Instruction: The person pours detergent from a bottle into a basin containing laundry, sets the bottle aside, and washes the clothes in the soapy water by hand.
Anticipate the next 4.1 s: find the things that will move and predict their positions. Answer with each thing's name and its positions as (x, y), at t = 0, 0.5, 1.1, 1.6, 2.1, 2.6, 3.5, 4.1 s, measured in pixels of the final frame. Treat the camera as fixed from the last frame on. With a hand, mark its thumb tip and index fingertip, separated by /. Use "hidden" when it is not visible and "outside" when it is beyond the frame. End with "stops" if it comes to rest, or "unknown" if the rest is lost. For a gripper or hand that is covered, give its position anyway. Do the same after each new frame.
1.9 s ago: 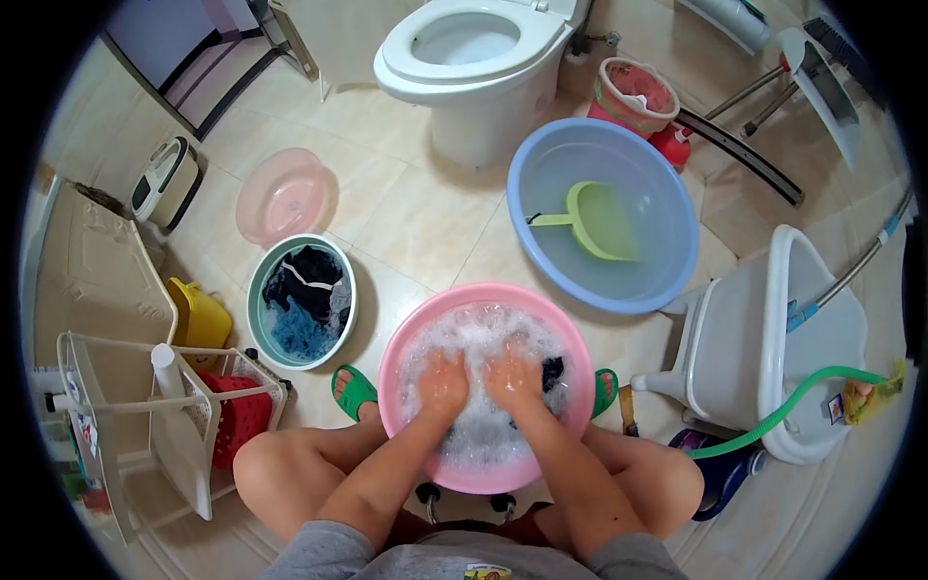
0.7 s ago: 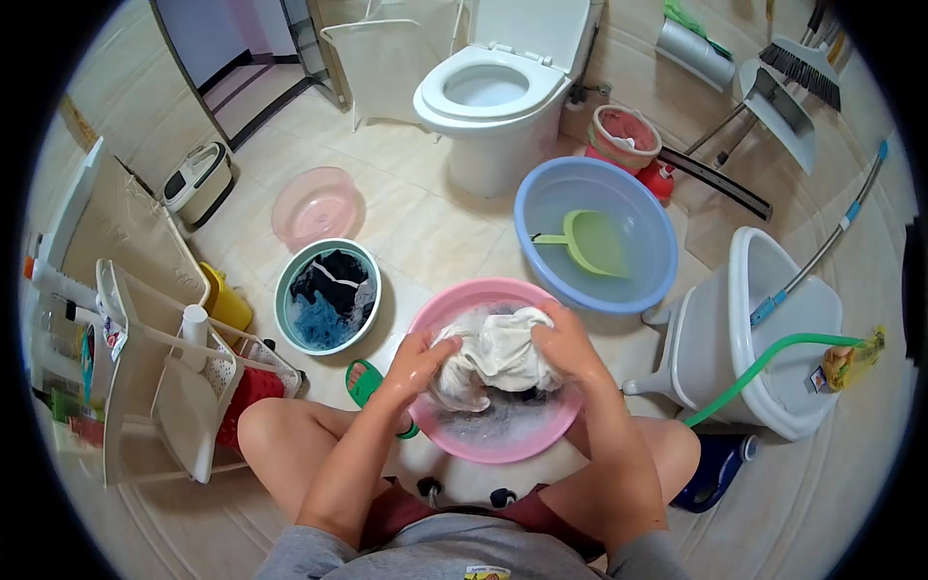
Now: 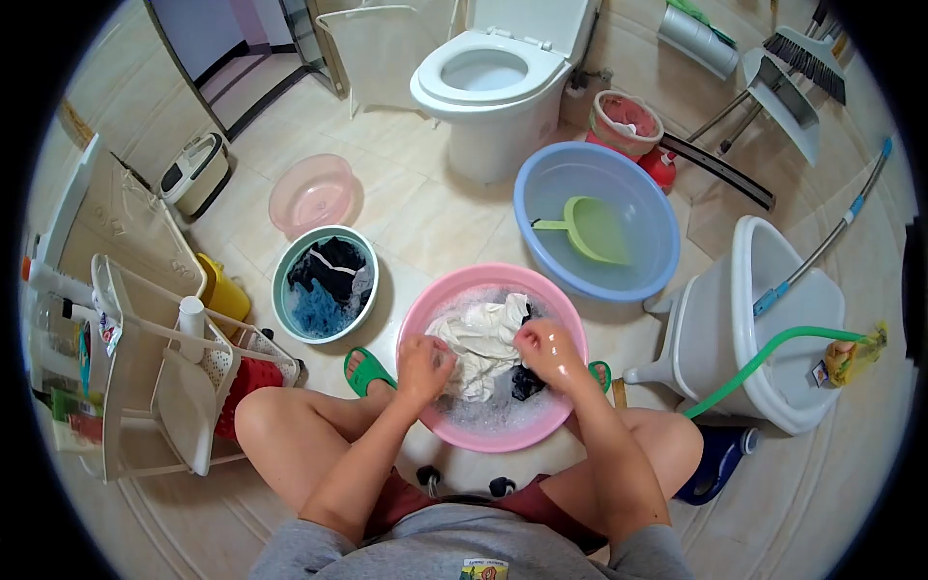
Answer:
white T-shirt with black sleeves: (483, 348) (488, 333) (482, 340) (505, 349) (506, 344) (499, 340) (519, 329) (500, 352)
left hand: (453, 360)/(441, 341) (461, 367)/(460, 350) (430, 305)/(446, 302) (480, 380)/(470, 360) (480, 363)/(477, 357) (465, 342)/(474, 345) (399, 303)/(409, 304) (444, 342)/(433, 335)
right hand: (519, 343)/(523, 330) (508, 373)/(502, 347) (528, 310)/(518, 317) (554, 308)/(563, 301) (508, 364)/(520, 358) (492, 354)/(502, 347) (659, 273)/(651, 273) (548, 332)/(562, 335)

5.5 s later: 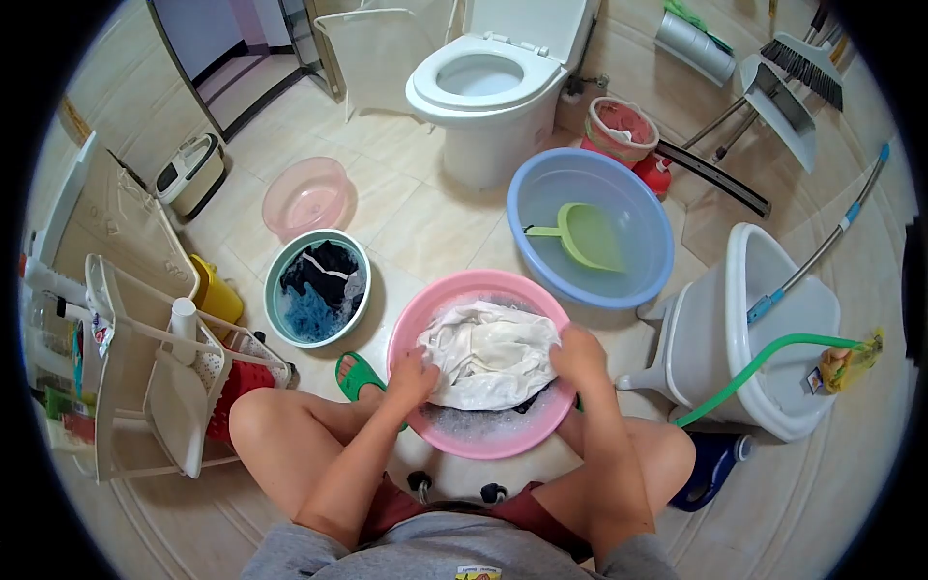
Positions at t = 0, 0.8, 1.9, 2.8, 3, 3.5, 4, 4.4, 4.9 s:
left hand: (432, 366)/(423, 351) (375, 319)/(386, 326) (449, 365)/(438, 355) (443, 334)/(448, 346) (477, 350)/(491, 342) (489, 355)/(489, 328) (442, 323)/(443, 321) (404, 303)/(408, 306) (501, 364)/(497, 365)
right hand: (559, 346)/(565, 338) (635, 307)/(632, 300) (508, 347)/(516, 346) (520, 345)/(524, 337) (482, 349)/(478, 332) (502, 338)/(507, 312) (536, 363)/(534, 347) (576, 349)/(581, 348) (515, 330)/(507, 339)

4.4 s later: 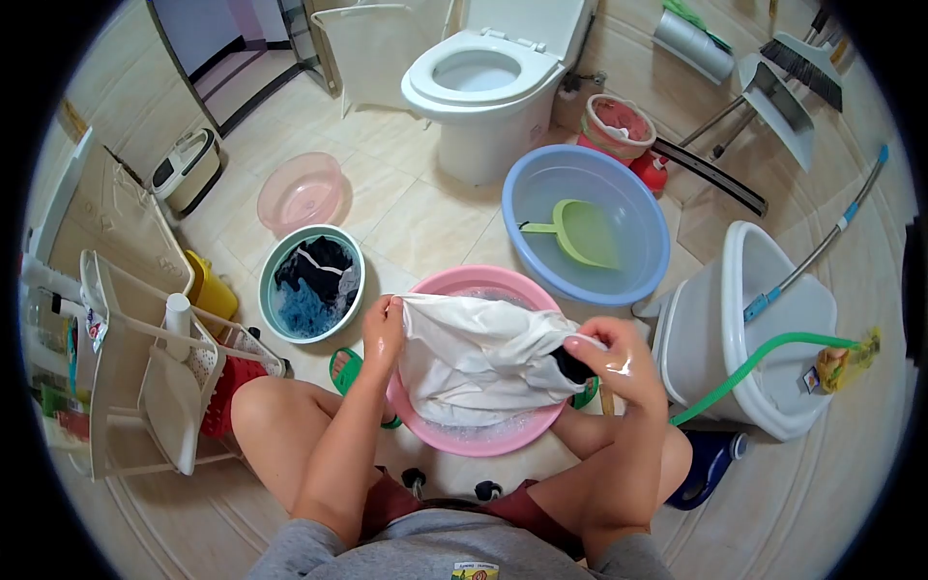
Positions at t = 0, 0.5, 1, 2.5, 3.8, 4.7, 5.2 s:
left hand: (397, 299)/(402, 301) (494, 360)/(490, 361) (456, 336)/(471, 336) (460, 364)/(471, 329) (428, 321)/(443, 315) (466, 355)/(461, 344) (444, 337)/(444, 334)
right hand: (571, 345)/(576, 344) (509, 326)/(500, 335) (534, 311)/(542, 306) (510, 330)/(516, 326) (501, 328)/(504, 321) (502, 347)/(506, 342) (506, 335)/(509, 323)

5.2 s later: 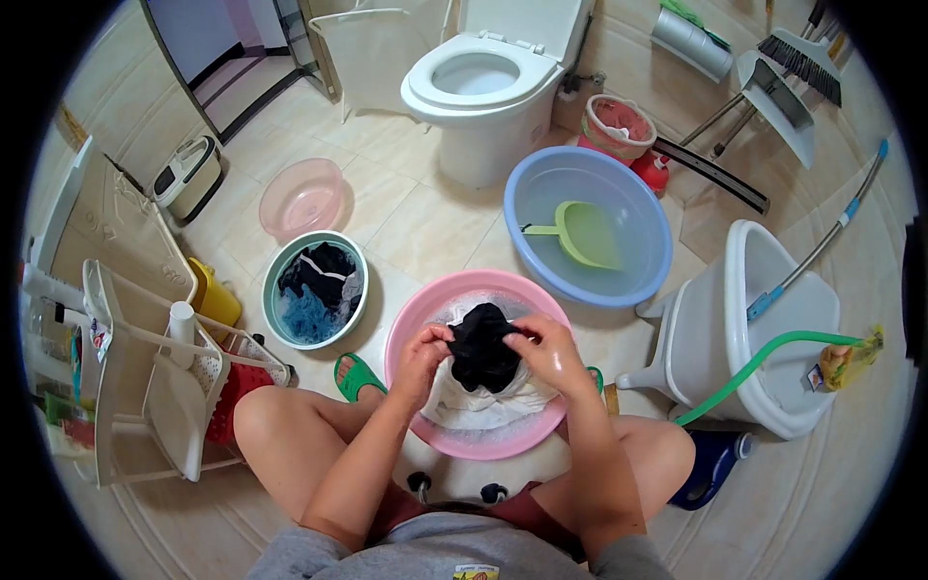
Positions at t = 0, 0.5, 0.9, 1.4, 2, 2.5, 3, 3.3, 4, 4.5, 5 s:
left hand: (448, 343)/(448, 339) (479, 361)/(472, 336) (436, 327)/(427, 323) (432, 333)/(425, 321) (418, 322)/(425, 320) (474, 357)/(467, 380) (458, 341)/(459, 332) (395, 330)/(400, 322) (384, 326)/(383, 318) (476, 362)/(465, 333) (426, 314)/(449, 327)
right hand: (509, 339)/(512, 327) (511, 328)/(504, 318) (527, 324)/(525, 317) (513, 370)/(517, 345) (509, 358)/(515, 329) (531, 310)/(512, 312) (554, 322)/(523, 304) (564, 353)/(580, 350) (615, 301)/(597, 295) (567, 301)/(554, 302) (488, 345)/(496, 329)

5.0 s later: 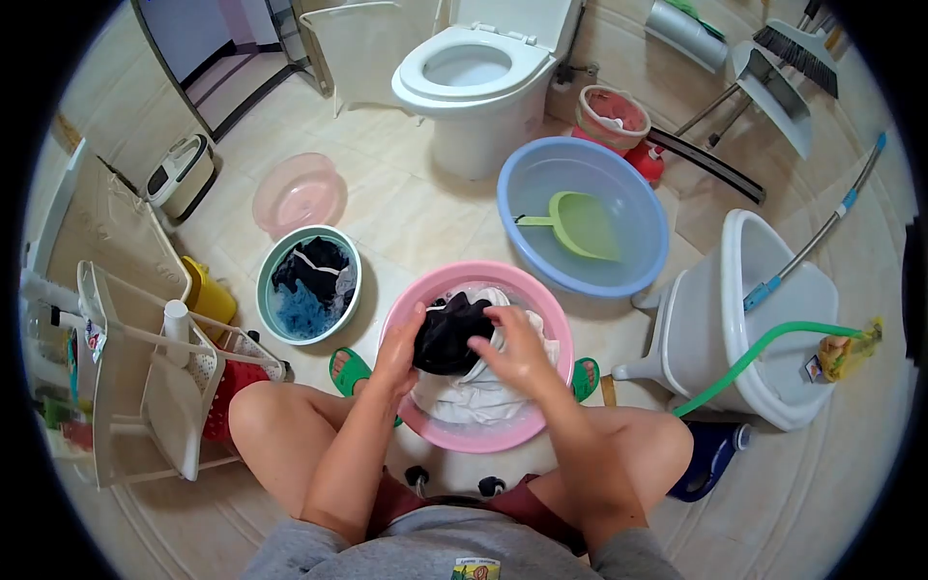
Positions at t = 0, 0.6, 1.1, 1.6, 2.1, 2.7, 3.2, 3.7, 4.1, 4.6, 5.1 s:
white T-shirt with black sleeves: (468, 357) (477, 344) (482, 352) (475, 346) (471, 339) (486, 347) (473, 344) (476, 352) (483, 345) (473, 346) (470, 363)
left hand: (419, 306)/(442, 319) (398, 283)/(391, 276) (443, 319)/(443, 325) (455, 335)/(448, 335) (494, 364)/(488, 362) (416, 338)/(415, 331) (499, 366)/(488, 337) (457, 331)/(467, 328) (432, 322)/(451, 316) (429, 322)/(455, 312) (446, 342)/(442, 341)
right hand: (482, 337)/(489, 320) (538, 282)/(528, 292) (526, 297)/(536, 292) (486, 346)/(491, 349) (480, 346)/(478, 328) (538, 312)/(542, 292) (503, 323)/(509, 316) (500, 323)/(505, 320) (535, 299)/(518, 290) (482, 350)/(484, 335) (495, 370)/(493, 359)

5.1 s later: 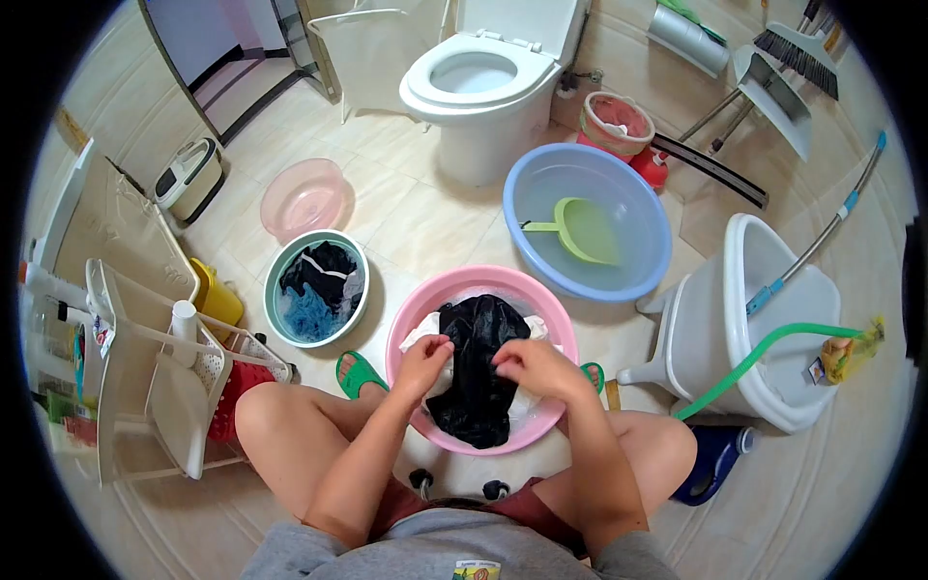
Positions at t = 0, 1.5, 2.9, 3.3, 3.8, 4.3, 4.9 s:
white T-shirt with black sleeves: (476, 365) (462, 352) (479, 356) (480, 364) (476, 368) (473, 356) (476, 346)
left hand: (452, 344)/(448, 344) (367, 305)/(372, 296) (472, 352)/(457, 314) (475, 354)/(455, 316) (466, 353)/(455, 327) (464, 369)/(442, 374) (405, 324)/(402, 325)
right hand: (501, 372)/(498, 362) (524, 288)/(528, 287) (491, 362)/(489, 323) (485, 336)/(484, 312) (485, 339)/(482, 321) (508, 339)/(527, 321) (542, 301)/(559, 282)

